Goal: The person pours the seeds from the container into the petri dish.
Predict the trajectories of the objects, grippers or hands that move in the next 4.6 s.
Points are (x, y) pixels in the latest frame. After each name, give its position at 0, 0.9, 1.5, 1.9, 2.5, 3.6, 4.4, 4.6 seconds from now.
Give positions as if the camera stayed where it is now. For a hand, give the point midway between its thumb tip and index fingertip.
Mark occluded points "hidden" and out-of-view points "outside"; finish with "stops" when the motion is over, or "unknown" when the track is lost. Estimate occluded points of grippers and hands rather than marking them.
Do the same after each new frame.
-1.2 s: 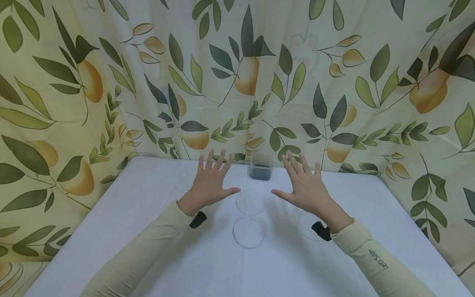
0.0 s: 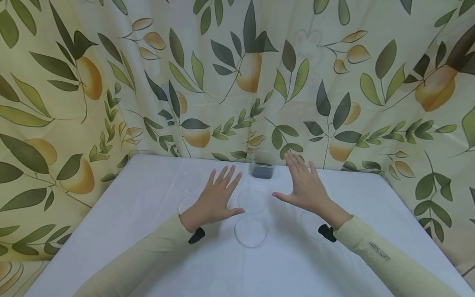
clear square plastic seed container: (263, 165) (263, 165) (263, 165) (263, 165) (263, 164) (263, 166) (272, 163) (273, 167)
left hand: (251, 191) (256, 221) (255, 224) stops
right hand: (288, 174) (281, 158) (282, 158) (280, 160) (276, 163) (275, 165) (284, 163) (285, 168)

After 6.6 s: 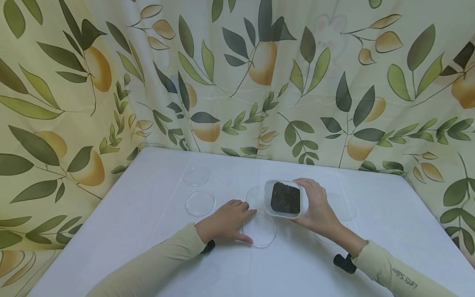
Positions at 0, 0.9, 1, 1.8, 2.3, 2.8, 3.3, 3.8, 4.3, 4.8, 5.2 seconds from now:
clear square plastic seed container: (285, 198) (282, 202) (282, 202) (280, 202) stops
right hand: (298, 199) (295, 202) (295, 202) (294, 203) stops

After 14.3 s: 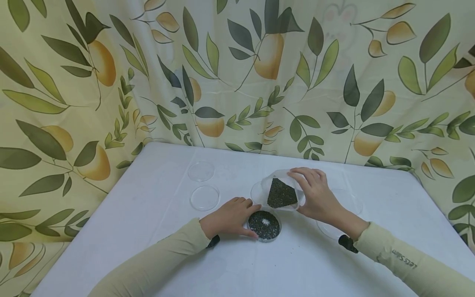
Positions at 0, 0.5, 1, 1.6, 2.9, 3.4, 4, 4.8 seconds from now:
clear square plastic seed container: (283, 191) (292, 171) (290, 160) (285, 161) (288, 167) stops
right hand: (297, 189) (307, 172) (304, 159) (298, 160) (302, 162) (304, 157) (300, 161) (279, 189)

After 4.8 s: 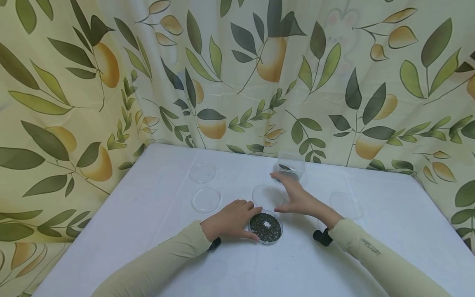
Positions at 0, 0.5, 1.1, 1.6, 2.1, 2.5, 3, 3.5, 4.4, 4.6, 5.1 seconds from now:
clear petri dish lid: (267, 196) (267, 196) (267, 196) (268, 198) (268, 197) (271, 197) (279, 198) (284, 202) (279, 210) (277, 212) (269, 220)
right hand: (281, 191) (281, 194) (280, 196) (278, 196) (274, 198) (277, 197) (286, 199) (292, 202) (284, 206) (281, 209) (276, 214)

